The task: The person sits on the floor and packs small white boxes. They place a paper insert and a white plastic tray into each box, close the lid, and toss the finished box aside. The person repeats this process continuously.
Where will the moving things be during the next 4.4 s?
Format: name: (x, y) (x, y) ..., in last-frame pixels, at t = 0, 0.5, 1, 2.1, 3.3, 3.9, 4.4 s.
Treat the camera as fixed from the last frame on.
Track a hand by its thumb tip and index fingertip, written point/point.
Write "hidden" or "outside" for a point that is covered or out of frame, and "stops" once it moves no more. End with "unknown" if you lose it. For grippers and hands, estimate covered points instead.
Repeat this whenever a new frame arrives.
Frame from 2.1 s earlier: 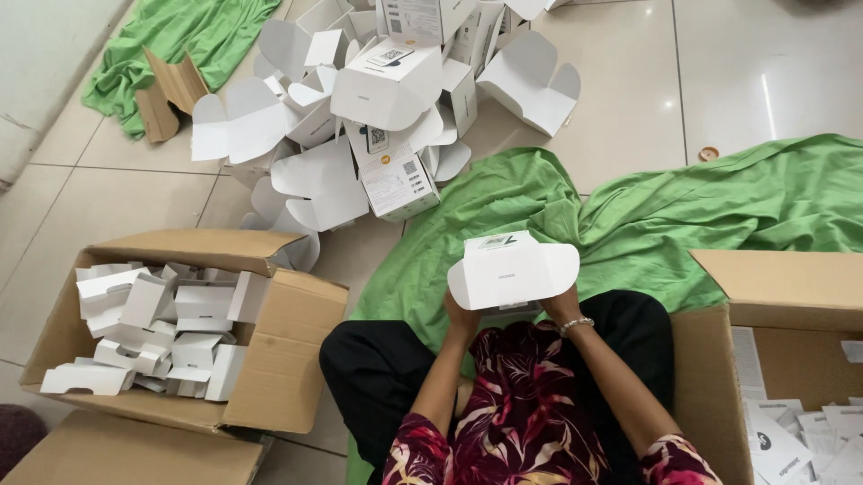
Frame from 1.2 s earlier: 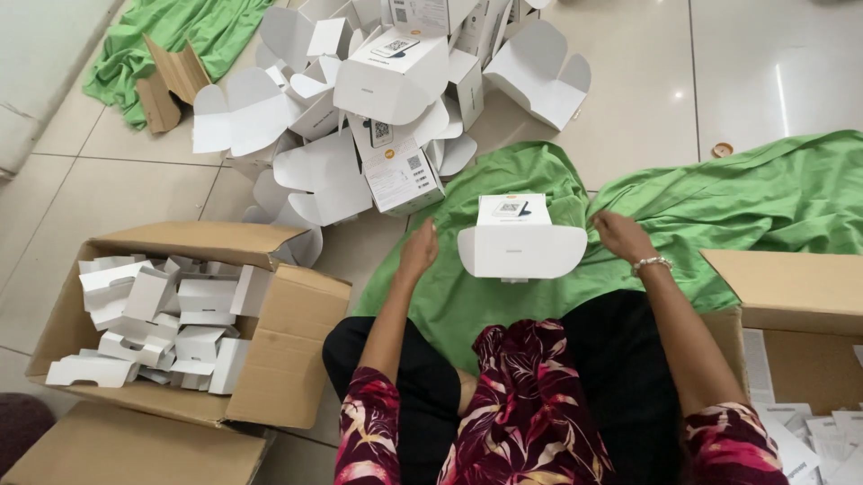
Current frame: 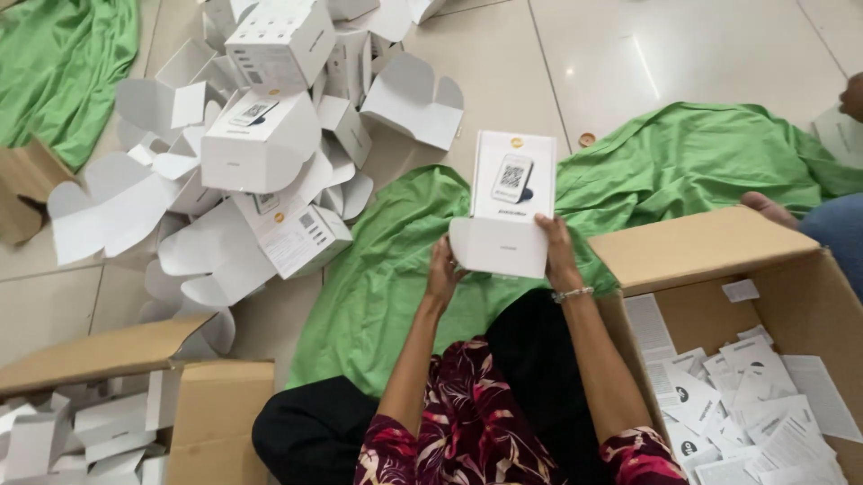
white printed product box: (510, 202) (610, 171) hidden hidden hidden hidden hidden
white printed product box: (259, 139) (259, 139) (259, 139) (259, 139) (253, 50) (414, 273) (407, 297)
left hand: (444, 242)/(453, 236) (552, 257)/(557, 228) (562, 279)/(562, 235) (492, 225)/(495, 215) (243, 126)/(252, 121) (306, 218)/(304, 215) (385, 309)/(378, 301)
right hand: (534, 217)/(533, 216) (637, 171)/(635, 184) outside/(692, 10) (490, 173)/(498, 171) (389, 164)/(391, 169) (464, 280)/(476, 266) (445, 281)/(451, 271)

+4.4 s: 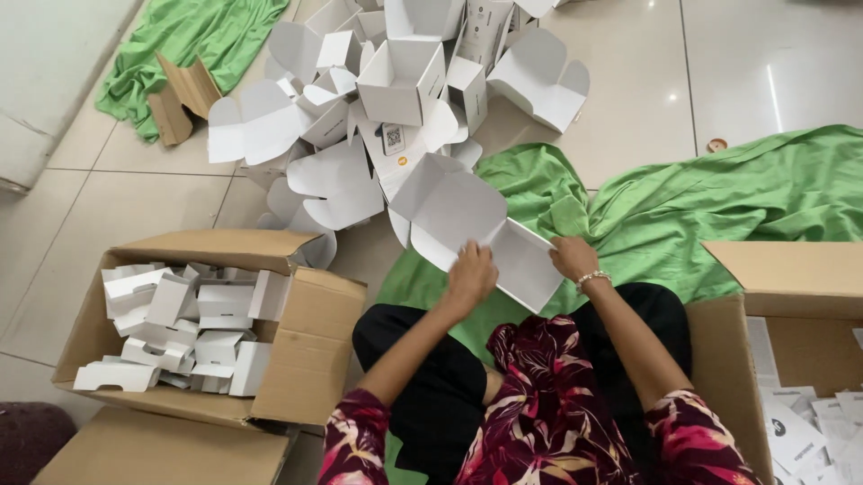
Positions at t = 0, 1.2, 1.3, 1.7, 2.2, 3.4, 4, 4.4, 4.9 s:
white paper leaflets with QR code: hidden hidden hidden (810, 335) (781, 323) (778, 348) (767, 299) stops
white card with round logo: hidden hidden hidden hidden hidden (834, 385) (856, 393) hidden hidden
left hand: (490, 263)/(485, 255) (773, 305)/(800, 287) (784, 311)/(807, 291) (792, 297)/(787, 289) (763, 320)/(785, 290) (805, 328)/(763, 345) (755, 330)/(749, 323) (754, 328)/(745, 324) (760, 332)/(753, 323)
right hand: (549, 252)/(555, 244) (765, 346)/(780, 336) (718, 344)/(755, 327) (803, 334)/(806, 338) (816, 377)/(835, 361) (825, 437)/(826, 423) (755, 387)/(794, 363) (825, 484)/(857, 484) (815, 427)/outside

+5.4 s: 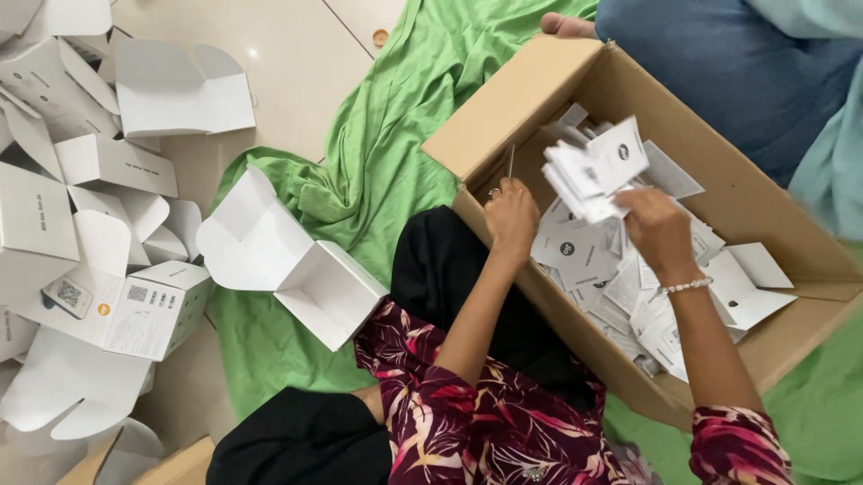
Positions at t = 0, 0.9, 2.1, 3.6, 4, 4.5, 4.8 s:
white paper leaflets with QR code: (511, 162) (511, 157) (503, 159) (539, 171) (542, 169) (450, 185) (363, 256)
small white packet: (611, 135) (611, 135) (611, 135) (599, 115) (592, 126) (508, 150) (340, 249)
left hand: (521, 194)/(515, 190) (511, 202)/(509, 186) (507, 191)/(503, 183) (536, 182)/(523, 189) (537, 181)/(528, 183) (446, 194)/(408, 178) (359, 264)/(331, 255)
right hand: (626, 202)/(623, 200) (544, 197)/(519, 166) (571, 166)/(577, 165) (563, 146)/(586, 127) (576, 132)/(582, 127) (524, 147)/(530, 137) (401, 214)/(394, 204)

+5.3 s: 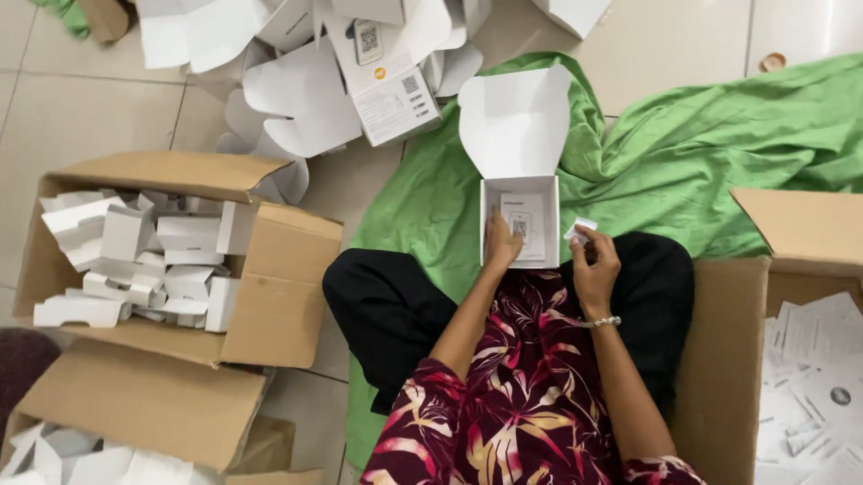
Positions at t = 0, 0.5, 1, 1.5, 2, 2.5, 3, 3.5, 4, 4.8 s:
white paper leaflets with QR code: (522, 225) (505, 231) (505, 231) (505, 231) (505, 231) hidden hidden hidden hidden hidden
small white packet: (581, 232) (491, 265) (513, 268) (499, 268) (546, 237) (535, 184) (521, 172) hidden hidden hidden
white folded tray with slot: hidden (178, 290) (232, 280) (172, 251) (406, 177) (531, 231) (517, 231) (505, 216) (507, 219) (511, 224)
left hand: (519, 230)/(494, 204) (298, 228)/(298, 218) (238, 290)/(212, 270) (187, 267)/(150, 258) (413, 203)/(436, 193) (509, 209)/(528, 230) (481, 241)/(474, 230) (412, 228)/(399, 216) (155, 474)/(115, 482) outside
right hand: (575, 240)/(579, 227) (499, 266)/(499, 261) (528, 272)/(527, 265) (511, 265)/(515, 263) (544, 250)/(543, 241) (535, 231)/(536, 185) (518, 210)/(516, 185) (484, 211)/(479, 201) (349, 383)/(340, 382) (337, 388)/(324, 384)

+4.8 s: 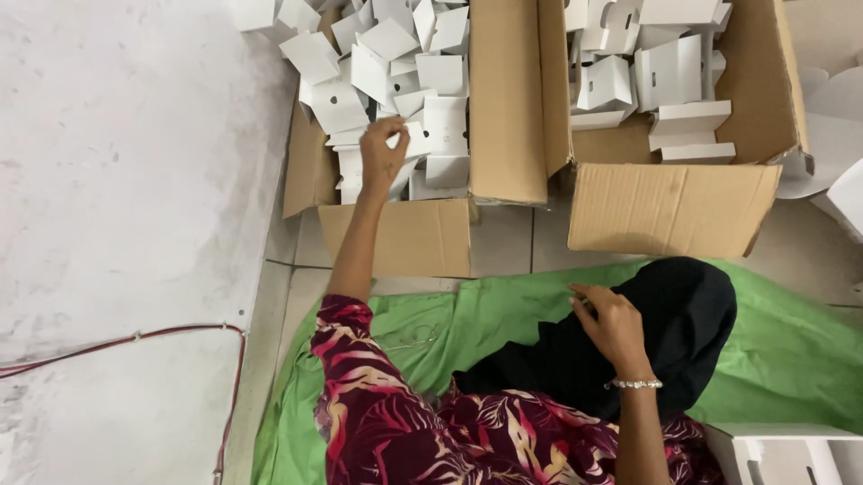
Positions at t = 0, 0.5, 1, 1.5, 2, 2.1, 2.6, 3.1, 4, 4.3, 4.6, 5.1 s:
white folded insert with round holes: (254, 12) (254, 12) (223, 45) (367, 95) (675, 201) (663, 252) (577, 267) (808, 434) outside outside outside outside
left hand: (402, 129)/(401, 127) (283, 61)/(284, 56) (241, 70)/(248, 58) unknown
right hand: (574, 302)/(574, 287) (476, 342)/(485, 283) (452, 364)/(459, 309) (460, 364)/(465, 303) (616, 288)/(630, 263) (709, 316)/(722, 296) (671, 374)/(680, 356) outside outside outside outside outside

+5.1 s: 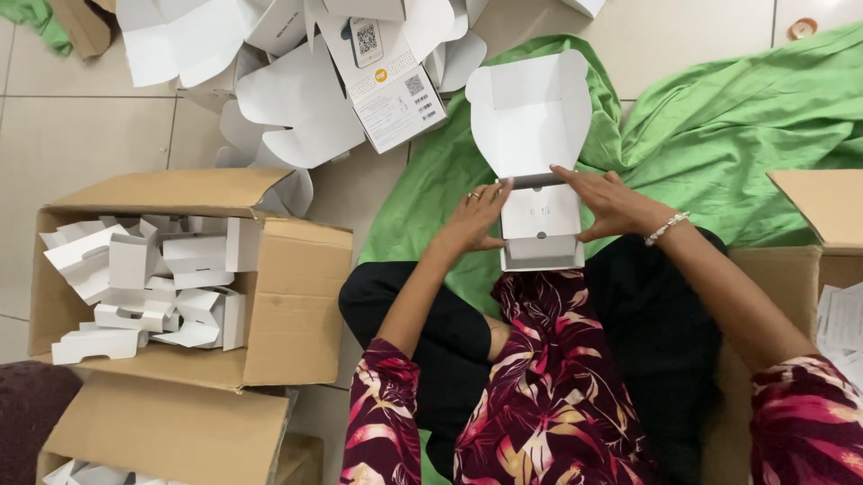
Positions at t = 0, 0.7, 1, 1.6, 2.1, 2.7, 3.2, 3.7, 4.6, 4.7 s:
white printed product box: (539, 216) (532, 205) (529, 204) (527, 199) (539, 220) (543, 220) (534, 235) (614, 168) outside outside
white folded insert with round holes: (541, 222) (533, 209) (529, 206) (528, 204) hidden hidden hidden hidden hidden hidden
left hand: (506, 248)/(509, 183) (497, 222)/(494, 191) (503, 213)/(491, 193) (476, 141)/(467, 133) (507, 223)/(506, 209) (470, 197)/(469, 203) (508, 243)/(489, 217) (514, 201)/(528, 193) (660, 252)/(654, 195) (660, 252)/(655, 195)
right hand: (580, 243)/(553, 165) (573, 217)/(575, 181) (562, 217)/(570, 175) (573, 126)/(586, 126) (576, 214)/(587, 205) (644, 167)/(655, 162) (553, 249)/(569, 227) (650, 189)/(675, 162) outside outside

